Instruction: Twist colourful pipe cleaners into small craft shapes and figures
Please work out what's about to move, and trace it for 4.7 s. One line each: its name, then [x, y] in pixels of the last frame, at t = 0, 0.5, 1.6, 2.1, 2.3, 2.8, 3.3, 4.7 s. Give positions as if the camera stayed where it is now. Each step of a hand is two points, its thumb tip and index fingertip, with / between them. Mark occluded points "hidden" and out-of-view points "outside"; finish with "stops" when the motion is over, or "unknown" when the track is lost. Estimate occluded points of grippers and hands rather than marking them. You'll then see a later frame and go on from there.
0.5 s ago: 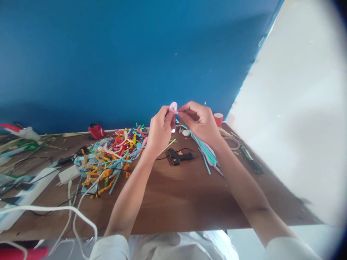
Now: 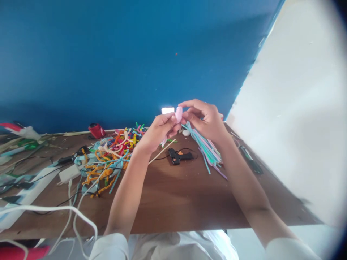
left hand: [183, 116]/[182, 125] [181, 115]/[180, 117] [176, 115]/[175, 122] [179, 111]/[176, 119] [180, 110]/[179, 119] [177, 109]/[173, 119] [180, 114]/[177, 126] [181, 115]/[184, 118]
right hand: [182, 115]/[178, 109] [181, 116]/[181, 114] [183, 111]/[178, 109] [181, 115]/[176, 104] [182, 116]/[177, 108] [182, 118]/[174, 109] [181, 118]/[176, 115] [182, 115]/[185, 117]

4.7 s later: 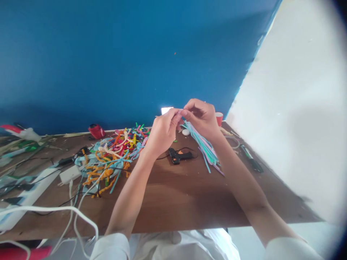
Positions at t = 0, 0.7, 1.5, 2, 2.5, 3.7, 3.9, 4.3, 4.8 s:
pink pipe cleaner craft: [181, 112] [177, 113] [167, 110] [159, 110] [163, 114] [174, 125] [175, 127] [181, 127] [175, 117]
black hot glue gun: [178, 155] [178, 155] [176, 156] [179, 145] [196, 110] [198, 114] [199, 112] [203, 108] [203, 110]
left hand: [181, 115]/[184, 117] [181, 115]/[182, 120] [167, 107]/[172, 116] [158, 105]/[163, 120] [167, 114]/[167, 117] [181, 127]/[181, 126] [178, 129]/[182, 128] [186, 129]/[187, 127] [179, 119]/[170, 129]
right hand: [182, 115]/[184, 116] [184, 107]/[182, 110] [185, 161]/[177, 152] [188, 150]/[182, 142] [190, 118]/[192, 117] [181, 123]/[188, 116] [183, 119]/[189, 117] [186, 115]/[188, 109] [185, 115]/[187, 114]

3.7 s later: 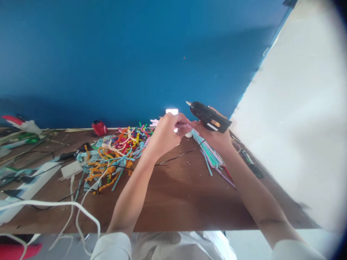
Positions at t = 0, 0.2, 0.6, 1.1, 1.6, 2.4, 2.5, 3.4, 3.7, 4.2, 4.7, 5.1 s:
pink pipe cleaner craft: [183, 126] [185, 128] [190, 128] [186, 118] [182, 112] [182, 112] [182, 112] [179, 110] [170, 103] [175, 110] [181, 116] [188, 124]
black hot glue gun: [209, 117] [210, 115] [215, 112] [216, 113] [217, 116] [212, 119] [212, 119] [207, 120] [194, 128] [183, 159] [187, 159] [187, 159]
left hand: [190, 129]/[191, 128] [187, 130]/[192, 130] [196, 131]/[196, 129] [189, 120]/[181, 129] [184, 114]/[184, 120] [184, 115]/[181, 120] [184, 115]/[181, 120] [180, 111]/[180, 116] [172, 105]/[174, 106] [177, 111]/[174, 110] [181, 120]/[180, 118] [187, 127]/[188, 125]
right hand: [191, 124]/[197, 119] [193, 121]/[198, 120] [196, 117]/[197, 112] [196, 117]/[197, 116] [199, 119]/[205, 122] [199, 123]/[205, 117] [199, 122]/[206, 117] [196, 124]/[200, 121] [189, 131]/[192, 131] [194, 161]/[186, 159] [191, 136]/[188, 136] [199, 120]/[196, 122]

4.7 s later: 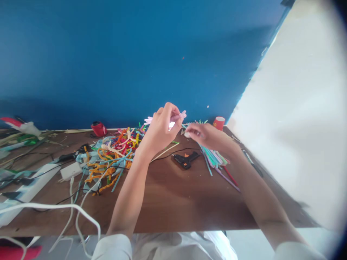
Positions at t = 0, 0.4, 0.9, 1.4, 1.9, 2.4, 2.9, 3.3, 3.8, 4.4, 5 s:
pink pipe cleaner craft: [180, 116] [188, 124] [189, 130] [191, 129] [190, 129] [191, 129] [191, 129] [192, 132] [189, 131] [187, 128] [185, 127]
left hand: [180, 120]/[179, 118] [186, 127]/[187, 125] [190, 132]/[190, 134] [194, 131]/[192, 133] [194, 133]/[188, 136] [191, 132]/[187, 137] [188, 133]/[186, 139] [191, 137]/[187, 144] [188, 134]/[184, 143] [186, 132]/[183, 134] [183, 130]/[181, 134]
right hand: [190, 136]/[187, 136] [198, 120]/[195, 122] [196, 123]/[197, 129] [197, 122]/[197, 128] [196, 124]/[198, 129] [196, 124]/[198, 130] [196, 124]/[198, 131] [195, 126]/[197, 132] [193, 128]/[193, 132] [196, 126]/[190, 129] [197, 127]/[185, 128]

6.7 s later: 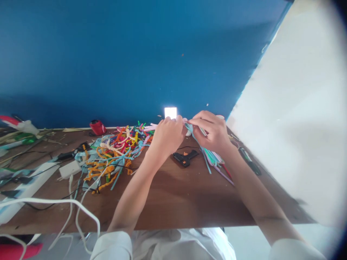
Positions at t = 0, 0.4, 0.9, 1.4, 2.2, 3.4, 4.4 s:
pink pipe cleaner craft: [184, 121] [187, 120] [190, 119] [193, 119] [194, 120] [189, 117] [192, 114]
left hand: [182, 124]/[179, 127] [186, 122]/[182, 127] [190, 121]/[188, 131] [194, 117]/[191, 133] [197, 119]/[192, 134] [193, 115]/[191, 114] [195, 116]/[191, 111]
right hand: [195, 126]/[187, 127] [198, 126]/[188, 125] [199, 126]/[193, 129] [200, 127]/[199, 134] [203, 127]/[195, 129] [196, 117]/[197, 112] [195, 118]/[193, 116]

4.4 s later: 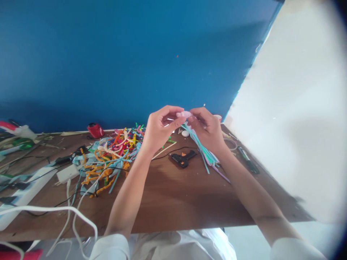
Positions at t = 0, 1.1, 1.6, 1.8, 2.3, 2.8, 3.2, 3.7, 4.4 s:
left hand: [187, 118]/[184, 113] [187, 118]/[186, 115] [191, 120]/[188, 115] [192, 119]/[186, 115] [191, 120]/[187, 119] [191, 121]/[186, 116] stops

